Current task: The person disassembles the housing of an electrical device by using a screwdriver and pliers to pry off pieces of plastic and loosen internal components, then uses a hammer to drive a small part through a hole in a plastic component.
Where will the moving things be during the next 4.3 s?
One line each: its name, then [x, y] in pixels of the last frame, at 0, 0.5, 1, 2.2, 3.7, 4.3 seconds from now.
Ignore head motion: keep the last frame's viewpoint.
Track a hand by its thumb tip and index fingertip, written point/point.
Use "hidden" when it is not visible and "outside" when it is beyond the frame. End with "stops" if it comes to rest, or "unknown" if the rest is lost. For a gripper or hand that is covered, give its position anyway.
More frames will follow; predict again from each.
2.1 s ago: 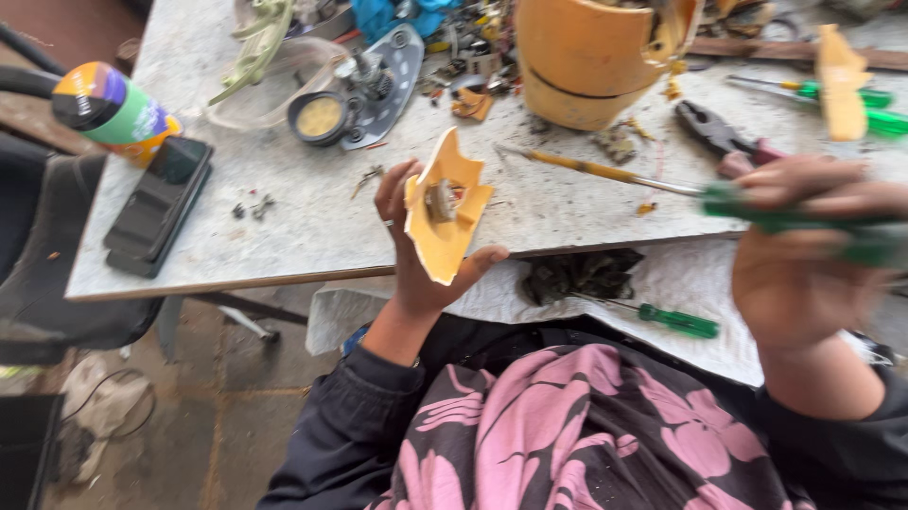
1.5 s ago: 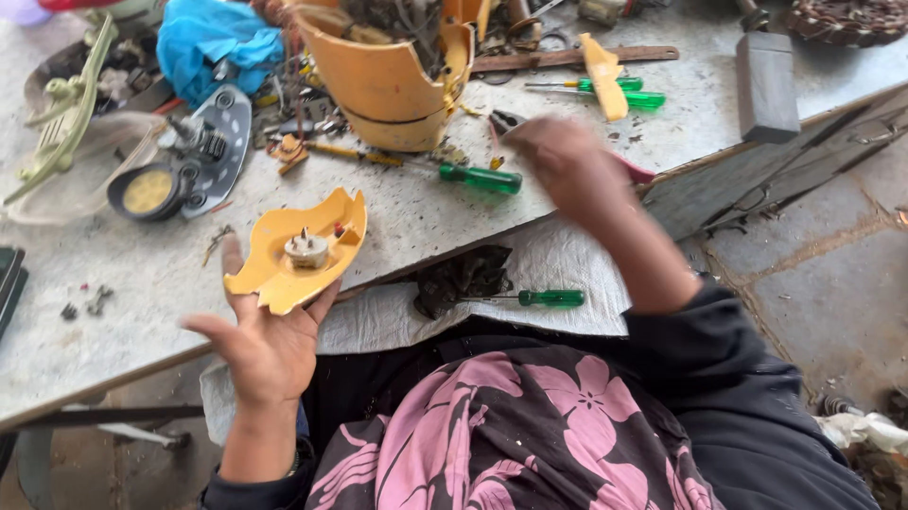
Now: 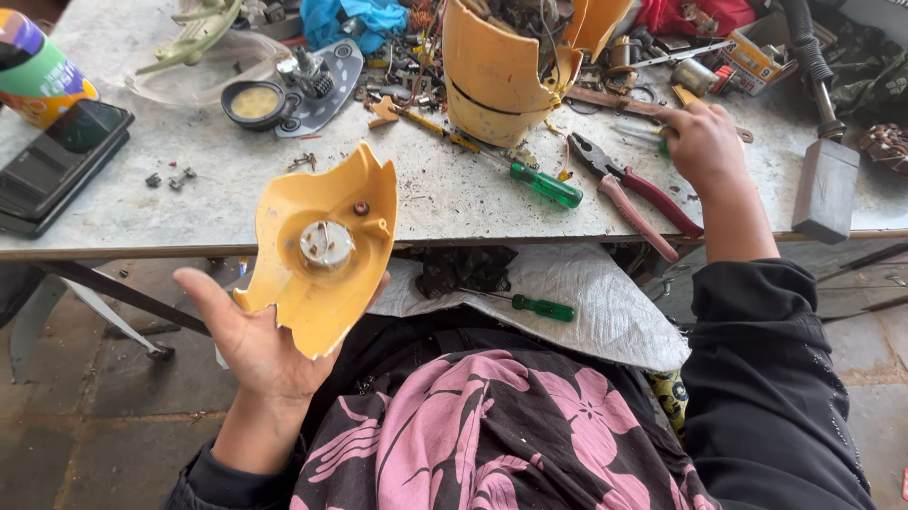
broken yellow plastic housing piece with white rotary switch: [324, 248] [316, 231] [330, 204] [364, 166] stops
green flathead screwdriver with yellow collar: [661, 133] [658, 142] [758, 64] [494, 274] [672, 164] [503, 234]
green screwdriver with bare steel shaft: [522, 303] [522, 303] [522, 303] hidden [675, 179] [659, 154]
white woven plastic sack: [546, 295] [546, 295] [546, 295] [426, 289] [519, 320] [482, 294]
left hand: [174, 277]/[308, 207] [267, 259]/[299, 222] [304, 224]/[305, 185] [414, 353]/[422, 312] [423, 355]/[419, 342] [504, 243]/[507, 205]
right hand: [660, 132]/[658, 119] [661, 144]/[657, 131] [741, 79]/[743, 83] [496, 284]/[493, 282] [669, 193]/[672, 168] [530, 280]/[514, 236]

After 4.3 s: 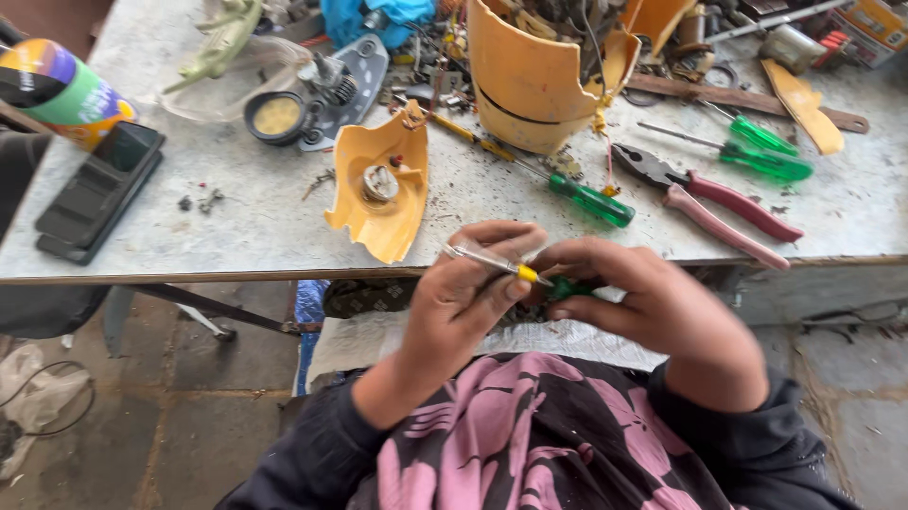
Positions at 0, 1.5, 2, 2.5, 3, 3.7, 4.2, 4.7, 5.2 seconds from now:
broken yellow plastic housing piece with white rotary switch: [380, 184] [380, 184] [393, 188] [510, 233] [523, 260] [416, 217] [435, 147] stops
green flathead screwdriver with yellow collar: [528, 273] [522, 250] [490, 247] [543, 223] [556, 232] [557, 236] [528, 242] [518, 229] [552, 199]
left hand: [528, 286]/[534, 240] [421, 242]/[372, 172] [368, 206]/[351, 165] [417, 295]/[452, 213] [444, 245]/[517, 215] [351, 265]/[388, 181] [321, 190]/[272, 167] [721, 399]/[699, 283] [636, 341]/[620, 282]
right hand: [560, 318]/[545, 268] [546, 276]/[525, 244] [507, 265]/[488, 247] [561, 252]/[540, 221] [562, 265]/[556, 225] [567, 277]/[571, 233] [545, 274]/[539, 237] [551, 250]/[537, 215] [555, 246]/[574, 197]

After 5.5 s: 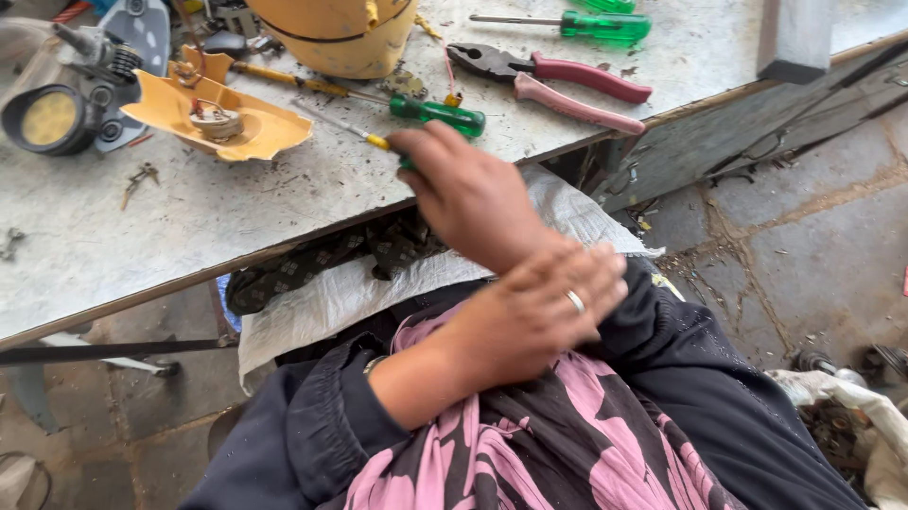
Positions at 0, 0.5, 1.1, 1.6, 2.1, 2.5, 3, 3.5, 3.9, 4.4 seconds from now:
broken yellow plastic housing piece with white rotary switch: [217, 120] [217, 120] [219, 181] [167, 201] [146, 237] [186, 230] [146, 295] [143, 294] [151, 301] [121, 332]
green flathead screwdriver with yellow collar: [377, 142] [337, 146] [234, 265] [321, 267] [320, 284] [322, 278] [321, 298] [317, 305] [313, 309] [311, 311]
left hand: [585, 327]/[620, 277] [79, 188]/[53, 150] [151, 228]/[214, 163] [98, 260]/[155, 156] [66, 337]/[110, 173] [89, 287]/[119, 197] outside/[49, 189] outside/[31, 202] outside/[52, 212] [21, 360]/[33, 239]
right hand: [403, 177]/[398, 141] [358, 187]/[354, 138] [282, 261]/[252, 244] [344, 297]/[321, 259] [373, 308]/[303, 271] [375, 306]/[321, 277] [364, 334]/[309, 294] [362, 341]/[305, 301] [361, 346]/[303, 309] [371, 341]/[302, 316]

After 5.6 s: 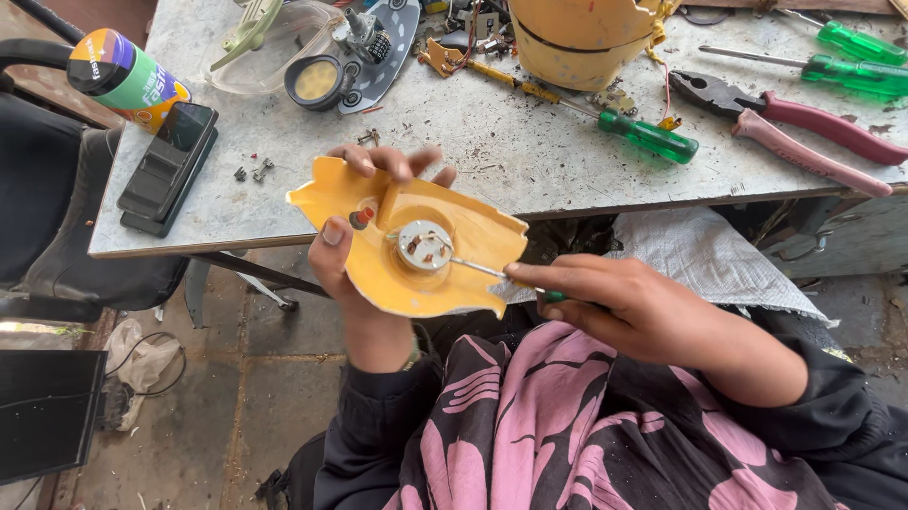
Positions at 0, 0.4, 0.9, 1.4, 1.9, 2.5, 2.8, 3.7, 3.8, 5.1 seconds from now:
broken yellow plastic housing piece with white rotary switch: [421, 242] [405, 241] [413, 263] [398, 266] [407, 238] [420, 243] [463, 304] [471, 308] [477, 304] [531, 304]
green flathead screwdriver with yellow collar: [514, 279] [497, 280] [513, 298] [532, 305] [572, 274] [548, 263] [545, 255] [572, 228] [575, 223] [585, 220]
left hand: [336, 222]/[371, 176] [305, 235]/[334, 183] [335, 221]/[388, 189] [300, 212]/[369, 178] [302, 201]/[350, 170] [317, 202]/[371, 172] [436, 308]/[495, 219] [479, 350]/[537, 219] [486, 345]/[540, 203] [557, 342]/[582, 223]
right hand: [552, 319]/[511, 268] [519, 322]/[490, 270] [548, 334]/[514, 300] [579, 344]/[532, 294] [580, 295]/[568, 275] [553, 295]/[559, 230] [557, 290]/[558, 240] [578, 247]/[611, 226] [583, 238]/[617, 226] [608, 242]/[624, 208]

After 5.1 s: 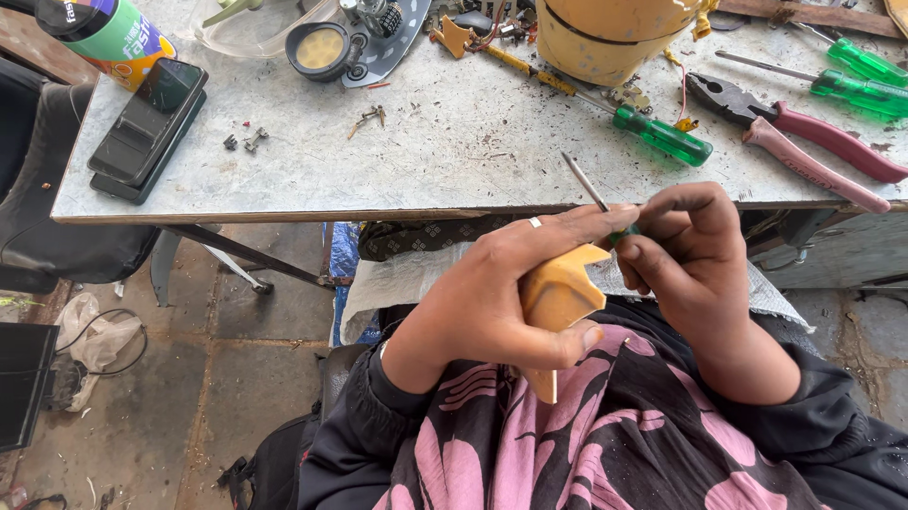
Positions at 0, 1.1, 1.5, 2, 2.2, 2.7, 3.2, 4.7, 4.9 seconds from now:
broken yellow plastic housing piece with white rotary switch: [558, 300] [436, 235] [443, 242] [471, 229] [444, 224] [450, 236] [445, 230] [525, 257] [540, 282]
green flathead screwdriver with yellow collar: [610, 217] [530, 282] [532, 288] [538, 270] [524, 259] [529, 273] [534, 280] [615, 256] [591, 258]
left hand: [584, 342]/[619, 220] [327, 199]/[374, 115] [347, 204]/[395, 148] [499, 243]/[458, 178] [453, 211]/[415, 153] [351, 225]/[381, 171] [341, 226]/[366, 168] [532, 307]/[505, 203] [549, 332]/[542, 221]
right hand: [632, 242]/[653, 209] [569, 324]/[531, 277] [574, 324]/[531, 285] [550, 300]/[523, 258] [543, 295]/[525, 246] [551, 311]/[526, 269] [543, 311]/[566, 257] [589, 298]/[605, 250] [551, 317]/[588, 250]

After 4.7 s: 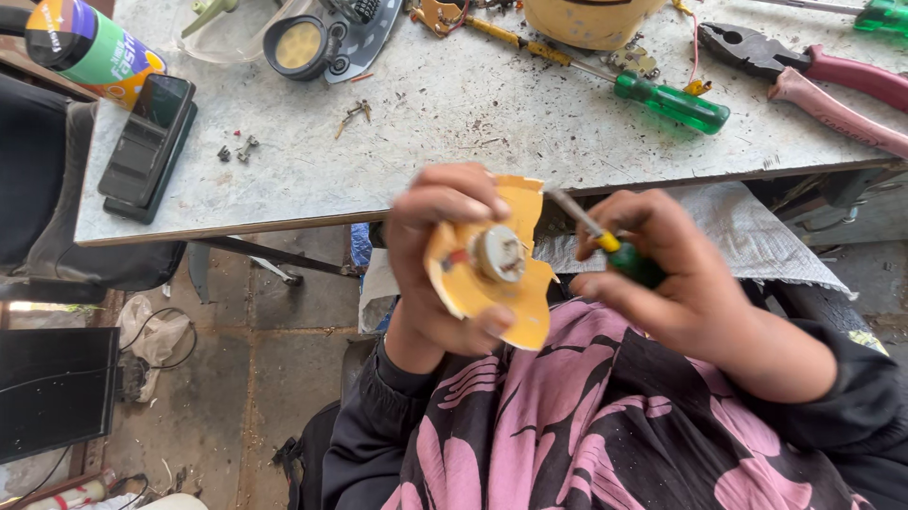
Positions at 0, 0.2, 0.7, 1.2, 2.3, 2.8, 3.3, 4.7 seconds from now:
broken yellow plastic housing piece with white rotary switch: [494, 262] [522, 280] [523, 275] [550, 257] [555, 238] [476, 212] [459, 212] [468, 211]
green flathead screwdriver with yellow collar: [607, 242] [582, 246] [587, 271] [610, 269] [588, 235] [618, 228] [571, 244] [558, 232]
left hand: [504, 315]/[468, 205] [524, 341]/[510, 220] [514, 307]/[465, 158] [482, 180]/[588, 146] [503, 253]/[570, 136] [360, 195]/[474, 113] [333, 181]/[467, 106] [364, 180]/[475, 116]
right hand: [583, 289]/[596, 237] [544, 311]/[577, 238] [540, 310]/[577, 251] [580, 289]/[601, 266] [570, 270]/[562, 205] [598, 266]/[589, 192] [613, 294]/[569, 234] [595, 277]/[552, 225]

